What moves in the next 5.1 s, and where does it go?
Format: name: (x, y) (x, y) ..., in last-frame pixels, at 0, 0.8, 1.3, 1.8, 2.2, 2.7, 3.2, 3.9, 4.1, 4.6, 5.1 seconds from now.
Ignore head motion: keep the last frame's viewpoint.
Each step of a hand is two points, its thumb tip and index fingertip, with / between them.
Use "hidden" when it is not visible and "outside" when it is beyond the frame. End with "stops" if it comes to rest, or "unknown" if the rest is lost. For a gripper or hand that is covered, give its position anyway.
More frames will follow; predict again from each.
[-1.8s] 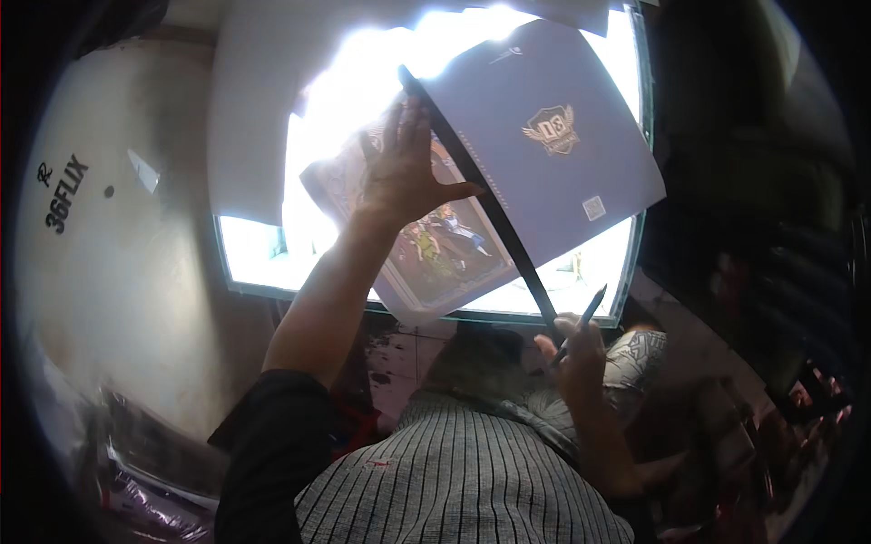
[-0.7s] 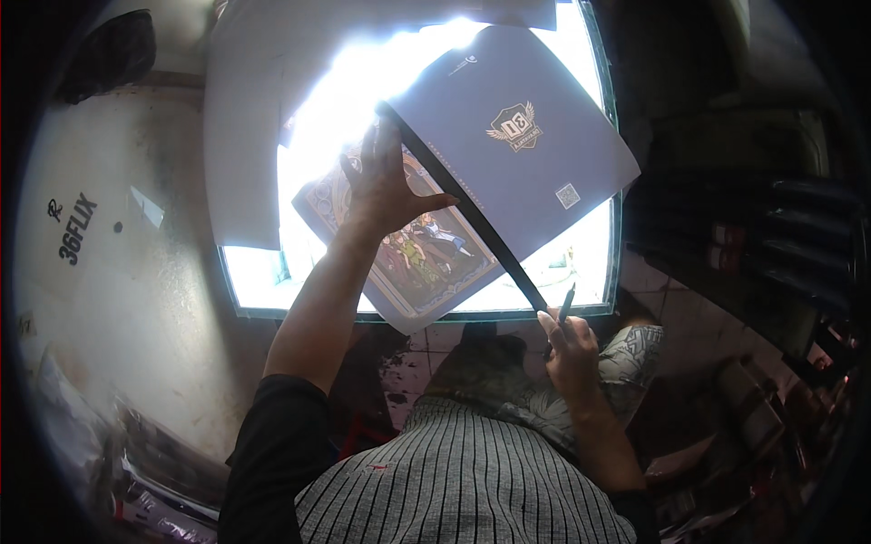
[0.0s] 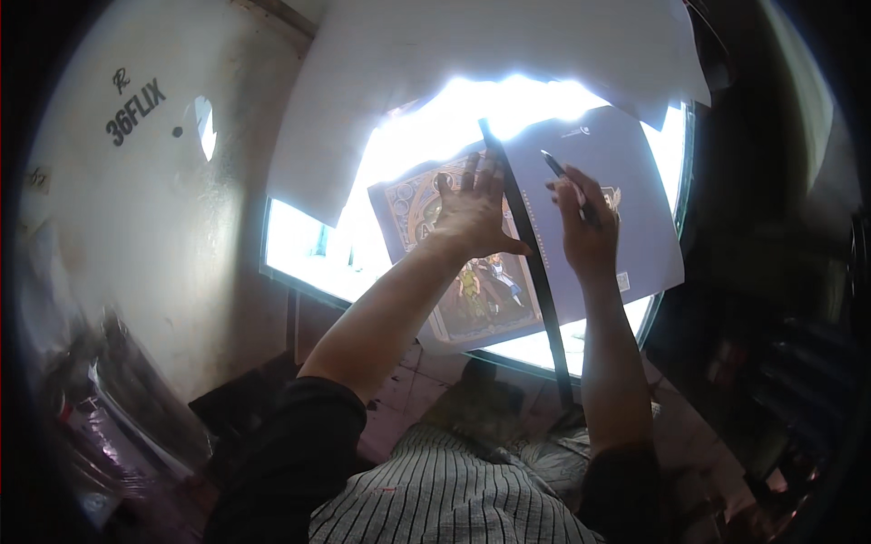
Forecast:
blue illustrated cover sheet with white back: (533, 231) (533, 231) (533, 231) (533, 231) (533, 231) (533, 231) (528, 230) (524, 230) (525, 230) (589, 100) (576, 15)
long dark ruler: (533, 258) (529, 258) (535, 262) (534, 261) (533, 261) (523, 254) (657, 269) (710, 309) (714, 314) (704, 329) (681, 311)
dark pen with pink label: (569, 186) (541, 201) (566, 281) (579, 326) (536, 152) (602, 254) (612, 360) (680, 403) (682, 422) (666, 434) (645, 432)
right hand: (560, 186)/(566, 164) (528, 191)/(525, 180) (559, 275)/(559, 264) (568, 319)/(573, 320) (520, 160)/(527, 170) (555, 268)/(576, 251) (583, 371)/(599, 354) (654, 400)/(671, 392) (660, 412)/(671, 405) (651, 423)/(659, 418) (632, 416)/(641, 414)

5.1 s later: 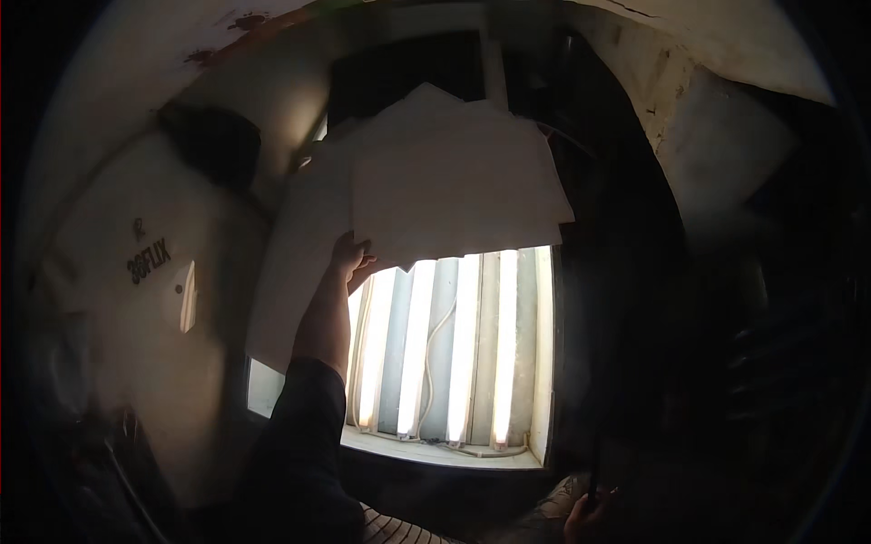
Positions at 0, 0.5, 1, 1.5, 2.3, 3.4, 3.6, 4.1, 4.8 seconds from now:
blue illustrated cover sheet with white back: (456, 190) (437, 200) stops
blue illustrated cover sheet with white back: hidden (321, 349) (364, 380) (390, 385) (396, 388) stops
long dark ruler: (599, 394) (549, 382) (499, 367) (451, 364) (448, 359) (449, 385) stops
dark pen with pink label: (602, 500) (584, 494) (566, 486) (529, 444) (518, 436) (543, 463) (539, 464) (545, 462) (545, 460)
left hand: (365, 235)/(364, 230) (341, 388)/(319, 367) (407, 403)/(383, 371) (405, 318)/(395, 293) (408, 305)/(391, 278) (410, 302)/(393, 270) (408, 303)/(391, 270) (413, 314)/(390, 269) (415, 318)/(391, 273)
right hand: (583, 492)/(592, 487) (576, 502)/(590, 501) (524, 499)/(543, 484) (493, 458)/(500, 446) (497, 449)/(492, 436) (506, 476)/(514, 466) (504, 475)/(511, 465) stops

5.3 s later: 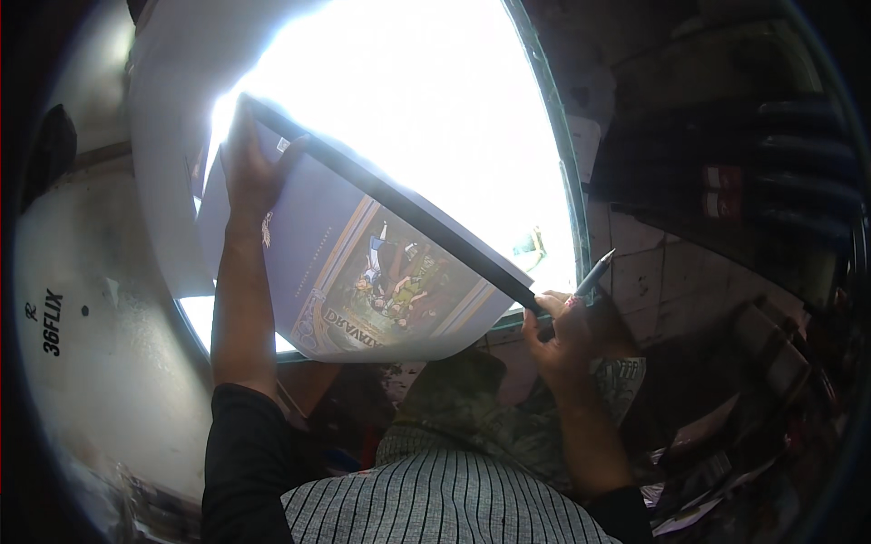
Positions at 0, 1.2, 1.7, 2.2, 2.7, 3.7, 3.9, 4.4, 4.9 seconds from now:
long dark ruler: (397, 203) (398, 201) (408, 187) (392, 179) (400, 182) (405, 190) (391, 187) (391, 183) (403, 191)
dark pen with pink label: (587, 283) (587, 286) (599, 284) (597, 280) (601, 285) (598, 282) (594, 285) (593, 283) (658, 254)
right hand: (529, 308)/(540, 293) (530, 308)/(539, 294) (543, 308)/(552, 292) (544, 302)/(553, 288) (545, 303)/(554, 291) (539, 309)/(546, 292) (541, 307)/(549, 290) (540, 305)/(552, 289) (676, 278)/(666, 234)

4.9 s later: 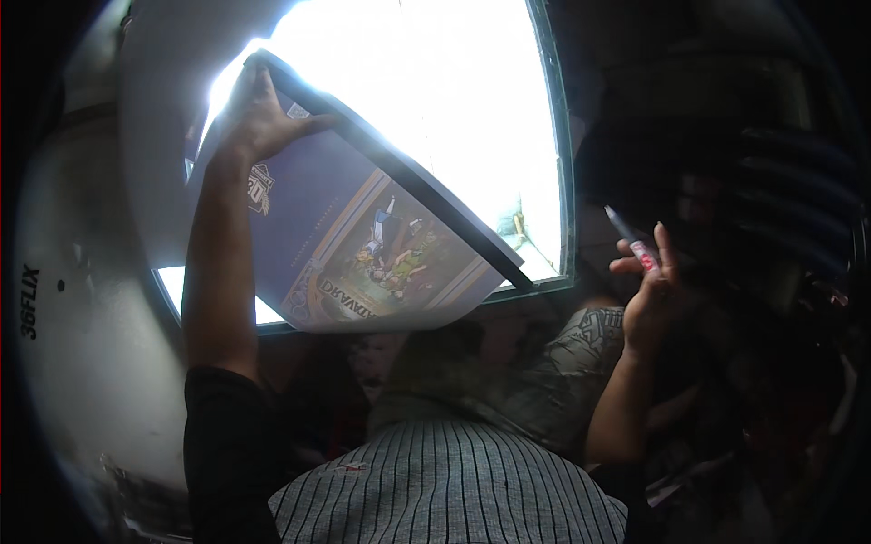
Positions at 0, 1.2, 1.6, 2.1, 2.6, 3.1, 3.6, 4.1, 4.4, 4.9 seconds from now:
blue illustrated cover sheet with white back: (327, 218) (327, 218) (327, 218) (327, 218) (359, 191) (401, 153) (400, 162) (410, 164) stops
long dark ruler: (399, 169) hidden (370, 154) (391, 171) (455, 132) (529, 91) (512, 117) (427, 192) (426, 192) (434, 189)
dark pen with pink label: (634, 245) (289, 30) (452, 171) (572, 282) (597, 257) (626, 240) (636, 251) (584, 288) (581, 285) (581, 280)
right hand: (650, 266)/(642, 229) (276, 36)/(280, 30) (428, 165)/(433, 161) (538, 281)/(553, 262) (564, 254)/(590, 232) (596, 234)/(631, 216) (602, 260)/(615, 248) (549, 303)/(560, 282) (546, 304)/(555, 282) (548, 298)/(553, 276)

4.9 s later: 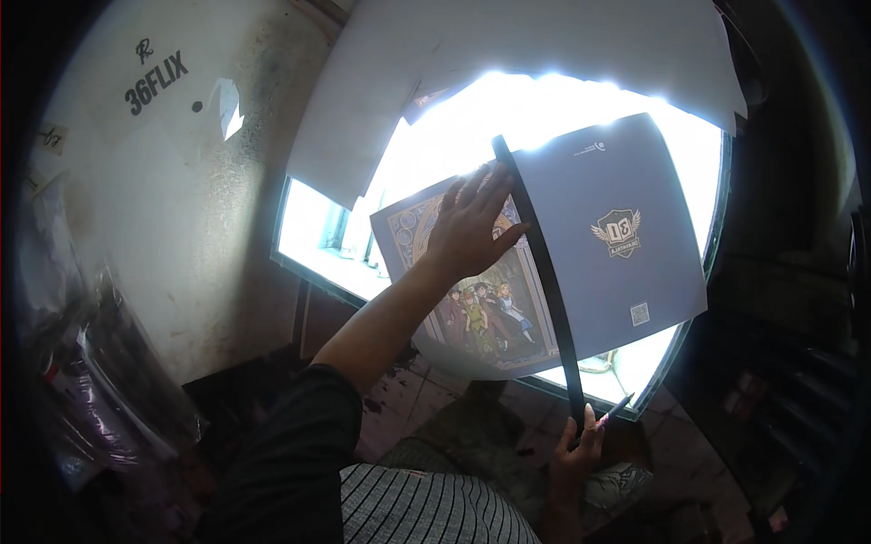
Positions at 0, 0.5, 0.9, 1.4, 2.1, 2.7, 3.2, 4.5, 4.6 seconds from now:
long dark ruler: (550, 283) (551, 284) (548, 285) (547, 298) (549, 305) (552, 298) (551, 286) stops
dark pen with pink label: (607, 418) (607, 419) (607, 418) (607, 421) (603, 418) (660, 382) (561, 178) (593, 413) (591, 414)
right hand: (573, 418)/(589, 402) (572, 416)/(590, 401) (572, 417)/(588, 401) (572, 429)/(595, 408) (572, 433)/(587, 410) (645, 389)/(660, 374) (542, 168)/(544, 162) (574, 428)/(585, 402) (573, 427)/(584, 402)

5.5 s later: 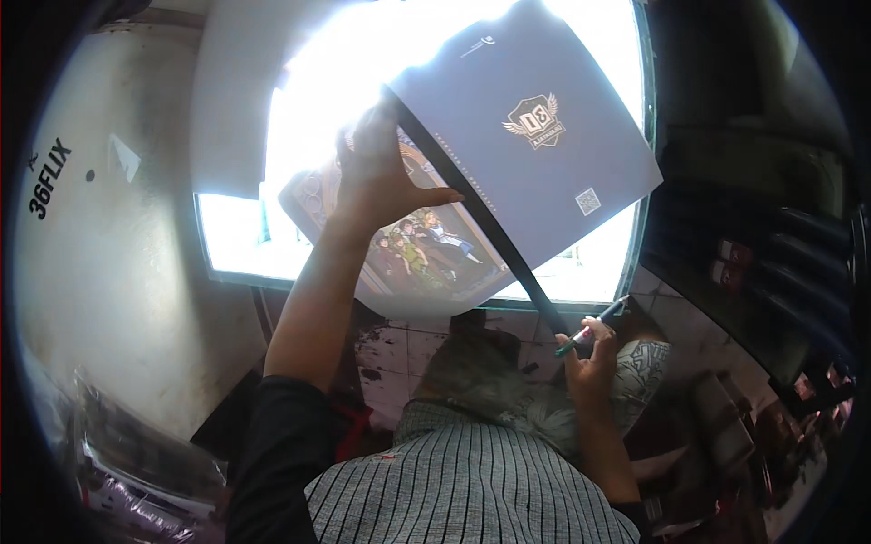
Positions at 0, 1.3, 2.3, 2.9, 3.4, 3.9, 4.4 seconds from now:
blue illustrated cover sheet with white back: (465, 174) (465, 174) (465, 174) (465, 174) (484, 165) outside outside
long dark ruler: (483, 218) (488, 225) (487, 210) (493, 222) (540, 160) (615, 99) (644, 93)
dark pen with pink label: (591, 328) (606, 330) (465, 124) (594, 338) (642, 328) (660, 327) (652, 314)
left hand: (460, 197)/(394, 99) (461, 196)/(388, 101) (464, 199)/(397, 107) (436, 172)/(362, 102) (408, 103)/(390, 77) outside (267, 133)/(232, 107)
right hand: (560, 337)/(586, 317) (581, 333)/(601, 319) (449, 118)/(454, 114) (564, 341)/(582, 332) (605, 332)/(623, 325) (643, 311)/(659, 307) (641, 305)/(661, 299)

